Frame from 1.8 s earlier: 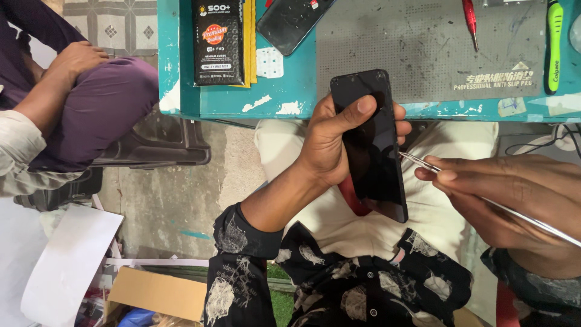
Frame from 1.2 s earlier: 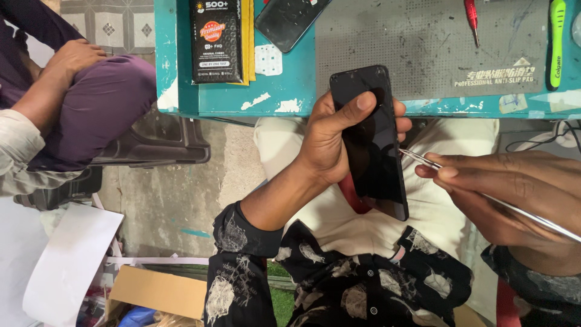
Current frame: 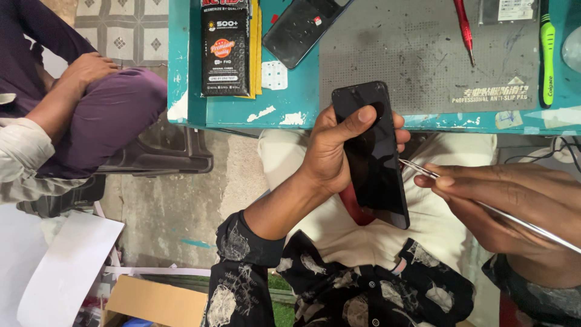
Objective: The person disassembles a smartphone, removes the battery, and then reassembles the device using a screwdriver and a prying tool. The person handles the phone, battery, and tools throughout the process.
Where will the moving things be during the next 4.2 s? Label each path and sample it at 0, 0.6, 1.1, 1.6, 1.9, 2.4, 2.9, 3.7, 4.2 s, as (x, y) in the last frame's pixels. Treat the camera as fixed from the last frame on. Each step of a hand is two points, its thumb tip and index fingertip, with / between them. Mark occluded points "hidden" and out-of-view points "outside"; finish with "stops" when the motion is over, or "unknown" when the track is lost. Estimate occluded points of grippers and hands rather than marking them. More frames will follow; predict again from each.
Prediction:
right hand: (437, 201)/(440, 174) (439, 207)/(438, 173) (437, 204)/(440, 172) (434, 201)/(439, 173) (436, 200)/(441, 172) (436, 199)/(443, 172) (437, 205)/(441, 173) (437, 206)/(441, 172) (449, 206)/(450, 177)

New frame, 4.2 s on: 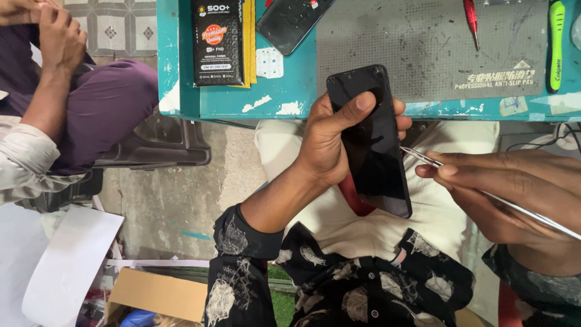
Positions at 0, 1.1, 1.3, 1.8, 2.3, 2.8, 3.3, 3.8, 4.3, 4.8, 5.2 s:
black smartphone: (369, 141) (312, 85) (313, 85) (333, 88) (366, 60) (360, 60) (361, 62) (367, 66) stops
metal tweezers: (490, 194) (432, 5) outside outside outside outside outside outside outside (461, 84) (565, 6)
left hand: (365, 97)/(383, 102) (281, 64)/(301, 38) (282, 66)/(302, 38) (284, 60)/(306, 44) (302, 55)/(319, 34) (315, 64)/(305, 37) (332, 87)/(300, 32) (344, 103)/(317, 43) (347, 106)/(318, 53) (347, 100)/(316, 48) (338, 95)/(312, 44)
right hand: (451, 195)/(453, 166) (421, 26)/(443, 8) (434, 21)/outside (379, 122)/(380, 73) (409, 52)/(406, 49) (401, 76)/(395, 58) (429, 46)/(446, 43) (433, 45)/(451, 39) (436, 45)/(449, 39) (496, 107)/(496, 96) (563, 64)/(577, 54)

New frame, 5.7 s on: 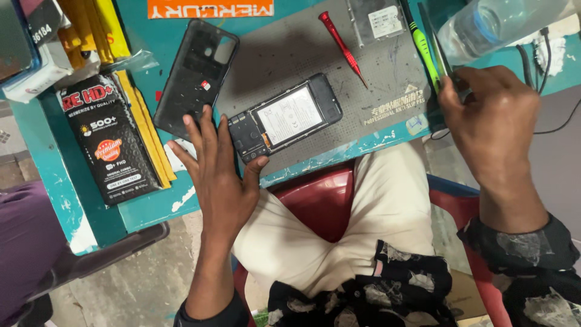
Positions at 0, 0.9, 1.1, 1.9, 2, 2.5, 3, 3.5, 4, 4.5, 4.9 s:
thin metal plate with label: (377, 18) (377, 18) (377, 18) (377, 18) (377, 18) (377, 18) (373, 15) (339, 98) (301, 147) stops
left hand: (266, 156)/(220, 118) (268, 157)/(222, 122) (268, 157)/(222, 122) (268, 161)/(227, 121) (268, 159)/(229, 122) (268, 158)/(231, 124) (268, 158)/(231, 124) (262, 165)/(231, 139) (270, 165)/(267, 139) (278, 154)/(283, 142) (270, 154)/(285, 141)
right hand: (445, 83)/(459, 73) (434, 85)/(456, 82) (430, 74)/(454, 70) (356, 67)/(366, 35) (358, 65)/(367, 34) (357, 53)/(364, 16) (363, 50)/(372, 8) (351, 135)/(352, 133) (337, 160)/(333, 158) (331, 148)/(322, 134) (334, 132)/(326, 118)

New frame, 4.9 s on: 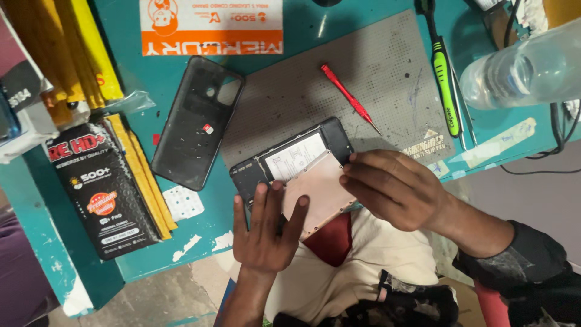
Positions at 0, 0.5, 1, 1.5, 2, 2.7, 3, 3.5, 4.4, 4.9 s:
thin metal plate with label: (318, 193) (320, 193) (329, 193) (327, 193) (336, 190) (330, 184) (332, 184) (339, 182) (367, 146) (357, 152)
black phone back cover: (199, 123) (199, 123) (199, 123) (199, 123) (199, 123) (199, 123) (199, 123) (199, 123) (200, 128) (191, 140)
left hand: (286, 204)/(301, 191) (282, 209)/(301, 195) (301, 219)/(305, 200) (304, 215)/(306, 201) (303, 217)/(310, 202) (308, 218)/(310, 197) (306, 217)/(308, 198) (299, 211)/(295, 197) (199, 192)/(203, 199) (212, 199)/(215, 215)
right hand: (356, 187)/(349, 176) (364, 172)/(348, 163) (352, 176)/(356, 162) (353, 179)/(360, 161) (354, 174)/(361, 156) (372, 145)/(376, 137) (357, 195)/(365, 153) (358, 171)/(351, 176) (386, 150)/(389, 150) (376, 152)/(379, 151)

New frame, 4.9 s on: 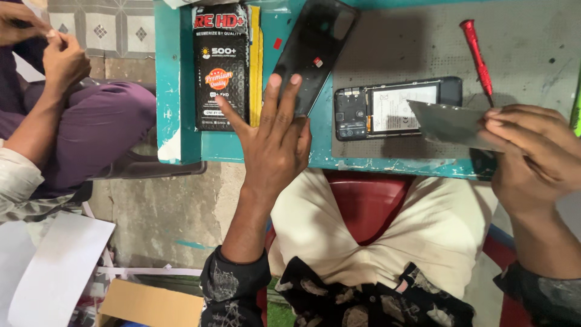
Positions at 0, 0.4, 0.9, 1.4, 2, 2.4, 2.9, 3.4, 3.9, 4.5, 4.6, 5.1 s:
thin metal plate with label: (457, 126) (452, 120) (505, 118) (561, 116) outside (576, 53) (564, 42) (538, 52) stops
red screwdriver: (478, 62) (478, 62) (478, 62) (478, 62) (478, 62) (478, 62) (478, 62) (478, 62) (478, 62) (559, 57) outside outside
black phone back cover: (311, 56) (301, 68) (288, 72) (287, 66) (288, 59) stops
left hand: (306, 114)/(301, 131) (316, 124)/(310, 138) (308, 120)/(304, 127) (307, 116)/(301, 117) (368, 149)/(363, 125) (376, 162)/(372, 137) (376, 168)/(373, 145) (372, 164)/(374, 144) stops
right hand: (484, 126)/(491, 124) (486, 121)/(482, 115) (491, 110)/(500, 102) (535, 119)/(538, 109) outside (574, 106)/outside (539, 98)/outside (509, 99)/(563, 64) (551, 102)/(578, 88) (544, 94)/(543, 89) outside/(574, 95) (568, 93)/outside

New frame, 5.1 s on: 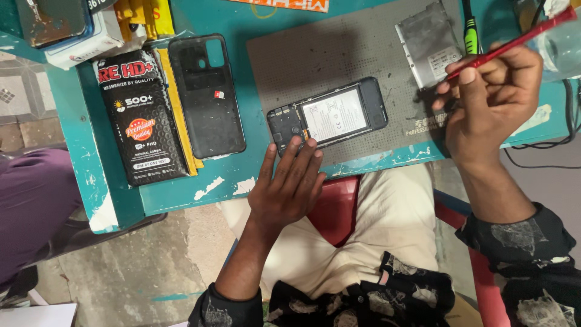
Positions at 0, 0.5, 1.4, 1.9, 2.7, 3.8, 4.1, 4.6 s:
red screwdriver: (507, 47) (505, 52) (457, 44) (463, 49) (449, 63) (437, 64) stops
left hand: (322, 173)/(318, 153) (321, 172)/(316, 150) (239, 140)/(233, 124) (210, 121)/(209, 104) (196, 123)/(205, 116) (210, 120)/(225, 118) (213, 121)/(231, 115) (202, 114)/(205, 99)
right hand: (469, 68)/(491, 54) (460, 65)/(477, 59) (428, 76)/(515, 12) (431, 78)/(518, 27) (443, 72)/(442, 62) (446, 78)/(427, 87) stops

